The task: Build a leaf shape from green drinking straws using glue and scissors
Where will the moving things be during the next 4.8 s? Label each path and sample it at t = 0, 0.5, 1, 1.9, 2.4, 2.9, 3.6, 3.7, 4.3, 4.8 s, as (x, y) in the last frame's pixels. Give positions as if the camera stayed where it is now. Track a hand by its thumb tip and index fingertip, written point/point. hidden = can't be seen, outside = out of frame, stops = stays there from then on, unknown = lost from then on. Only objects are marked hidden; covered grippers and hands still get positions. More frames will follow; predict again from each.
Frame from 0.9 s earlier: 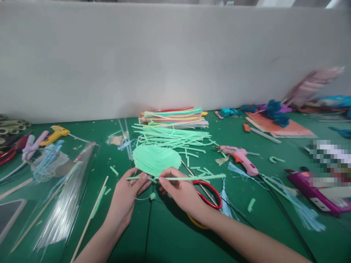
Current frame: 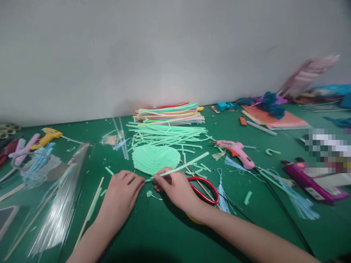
green pipe-cleaner leaf on a wire stem: (156, 159) (163, 154) (166, 155) (165, 149) (170, 149) (169, 149) (162, 147) (164, 146) (163, 148) (167, 148)
long green pipe cleaner: (173, 170) (177, 167) (180, 178) (186, 175) (193, 196) (201, 185) (168, 178) (166, 178) (156, 166) (158, 171)
left hand: (141, 185)/(144, 183) (149, 176)/(153, 179) (152, 173)/(153, 174) (156, 169)/(155, 168) (162, 174)/(162, 172) (162, 173)/(160, 170) (156, 174)/(153, 169) (157, 177)/(155, 172) (156, 173)/(151, 172) (159, 178)/(153, 174)
right hand: (155, 175)/(154, 182) (158, 171)/(158, 180) (160, 174)/(157, 180) (163, 173)/(160, 178) (171, 178)/(164, 177) (172, 179)/(166, 180) (169, 171)/(169, 165) (159, 180)/(160, 173) (162, 176)/(155, 178) (162, 177)/(157, 173)

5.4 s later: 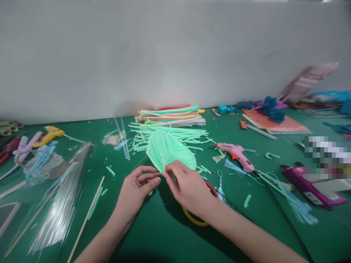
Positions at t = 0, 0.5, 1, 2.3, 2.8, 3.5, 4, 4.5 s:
green pipe-cleaner leaf on a wire stem: (169, 150) (173, 152) (171, 150) (163, 148) (166, 154) (164, 153) (165, 155) (160, 152)
long green pipe cleaner: (164, 168) (157, 169) (168, 173) (168, 181) (167, 183) (158, 183) (156, 182) (154, 181)
left hand: (162, 178)/(156, 171) (164, 180)/(158, 173) (162, 177)/(156, 170) (157, 174)/(151, 167) (156, 174)/(154, 169) (157, 174)/(152, 169) (157, 176)/(150, 169) (152, 172)/(142, 164)
right hand: (167, 174)/(165, 175) (164, 174)/(161, 174) (162, 173)/(166, 171) (166, 178)/(162, 178) (165, 179)/(162, 181) (164, 177)/(162, 176) (163, 179)/(162, 183) (167, 183)/(155, 174)

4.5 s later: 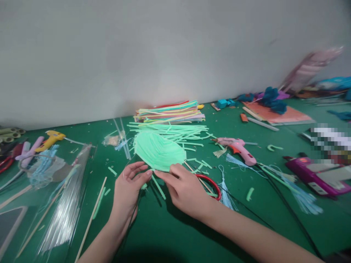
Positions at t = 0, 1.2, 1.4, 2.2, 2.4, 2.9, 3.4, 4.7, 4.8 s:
green pipe-cleaner leaf on a wire stem: (160, 150) (165, 146) (168, 148) (171, 148) (171, 148) (168, 151) (158, 168) (155, 167) (154, 166)
long green pipe cleaner: (155, 179) (161, 169) hidden hidden hidden (166, 174) (162, 188) (158, 184) (158, 185)
left hand: (152, 171)/(143, 164) (161, 176)/(154, 165) (164, 179)/(158, 168) (164, 182)/(151, 161) (164, 184)/(151, 161) (153, 173)/(150, 163) (146, 194)/(141, 182) (153, 189)/(156, 193) (153, 189)/(156, 194)
right hand: (168, 180)/(155, 172) (169, 171)/(165, 170) (167, 173)/(168, 175) (158, 169)/(163, 171) (157, 169)/(163, 170) (157, 175)/(158, 171) (164, 191)/(162, 186) (169, 184)/(166, 190) (170, 183)/(166, 188)

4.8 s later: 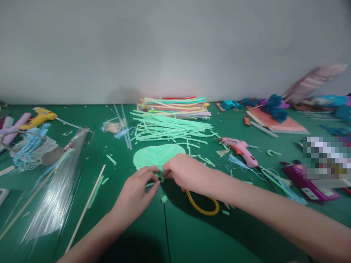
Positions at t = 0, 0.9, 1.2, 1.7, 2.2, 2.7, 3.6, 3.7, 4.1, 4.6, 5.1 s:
long green pipe cleaner: (161, 178) (201, 161) (202, 163) (211, 166) (210, 167) (210, 163) (207, 169) (206, 165) (172, 176) (204, 163) (205, 170)
right hand: (174, 177)/(169, 182) (170, 177)/(166, 177) (170, 177)/(169, 179) (167, 176)/(168, 179) (174, 179)/(174, 183) (167, 177)/(177, 181) (172, 176)/(169, 178) (173, 177)/(168, 179) (181, 174)/(175, 175) (172, 180)/(172, 179) (169, 178)/(170, 180)

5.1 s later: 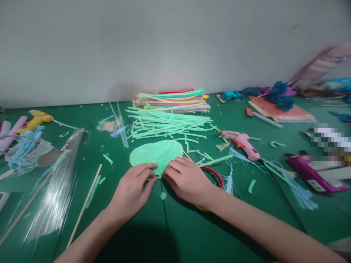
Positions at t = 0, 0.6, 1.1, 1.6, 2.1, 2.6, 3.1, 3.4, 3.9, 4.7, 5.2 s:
long green pipe cleaner: (202, 165) (198, 167) (196, 163) (199, 163) (198, 157) (200, 159) (206, 151) (184, 158) (182, 163) (204, 154) (205, 155)
left hand: (152, 178)/(155, 180) (153, 177)/(155, 178) (128, 162)/(128, 153) (154, 173)/(158, 170) (160, 174)/(161, 172) (162, 171)/(162, 173) (161, 171)/(160, 173) (159, 173)/(167, 172) (154, 177)/(169, 171) (152, 177)/(168, 171) (151, 177)/(168, 171)
right hand: (166, 175)/(167, 177) (161, 175)/(163, 176) (161, 173)/(161, 174) (163, 172)/(162, 173) (169, 169)/(169, 172) (169, 169)/(168, 171) (177, 167)/(178, 169) (185, 159)/(183, 158) (184, 164)/(185, 163) (172, 167)/(174, 168) (175, 166)/(175, 167)

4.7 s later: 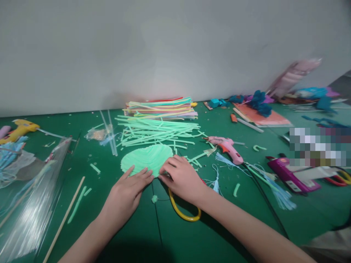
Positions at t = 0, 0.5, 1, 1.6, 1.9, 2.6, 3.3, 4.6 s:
green pipe-cleaner leaf on a wire stem: (148, 161) (148, 161) (148, 161) (148, 161) (148, 161) (148, 161) (118, 154) (113, 152)
long green pipe cleaner: (191, 160) (192, 161) (174, 169) (173, 167) (171, 165) (175, 165) (153, 155) (143, 146)
left hand: (140, 185)/(156, 178) (139, 185)/(156, 178) (141, 185)/(155, 179) (141, 185)/(155, 178) (142, 182)/(151, 170) (110, 158)/(117, 153) (106, 158)/(109, 155) (98, 158)/(99, 153)
right hand: (160, 174)/(162, 175) (163, 173)/(163, 174) (165, 172)/(165, 170) (172, 170)/(171, 168) (173, 167)/(171, 165) (181, 154)/(189, 166) (184, 203)/(186, 193) (169, 222)/(165, 181)

